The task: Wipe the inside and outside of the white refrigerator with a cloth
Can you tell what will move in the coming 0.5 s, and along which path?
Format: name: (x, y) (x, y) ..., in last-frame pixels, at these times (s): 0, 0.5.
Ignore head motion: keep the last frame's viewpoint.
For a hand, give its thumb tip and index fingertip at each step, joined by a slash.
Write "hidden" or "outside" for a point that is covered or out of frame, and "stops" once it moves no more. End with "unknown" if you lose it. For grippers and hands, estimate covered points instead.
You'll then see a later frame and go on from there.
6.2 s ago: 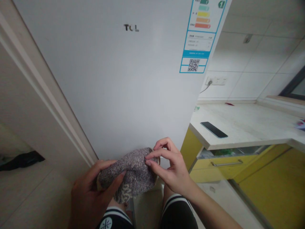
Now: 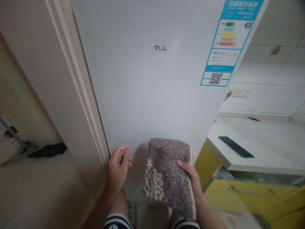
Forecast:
grey patterned cloth: (170, 175) (192, 122)
left hand: (130, 150)/(127, 148) (120, 145)/(111, 143)
right hand: (179, 161)/(175, 154) (176, 135)/(182, 119)

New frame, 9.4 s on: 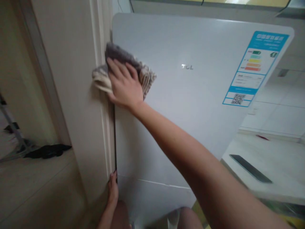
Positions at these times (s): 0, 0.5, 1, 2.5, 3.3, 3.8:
grey patterned cloth: (123, 71) (151, 183) (209, 125) (158, 189) (143, 124) (149, 189)
right hand: (108, 91)/(109, 77) (147, 196)/(140, 187) (189, 139)/(197, 120) (155, 194)/(148, 189) (136, 136)/(133, 120) (146, 195)/(141, 190)

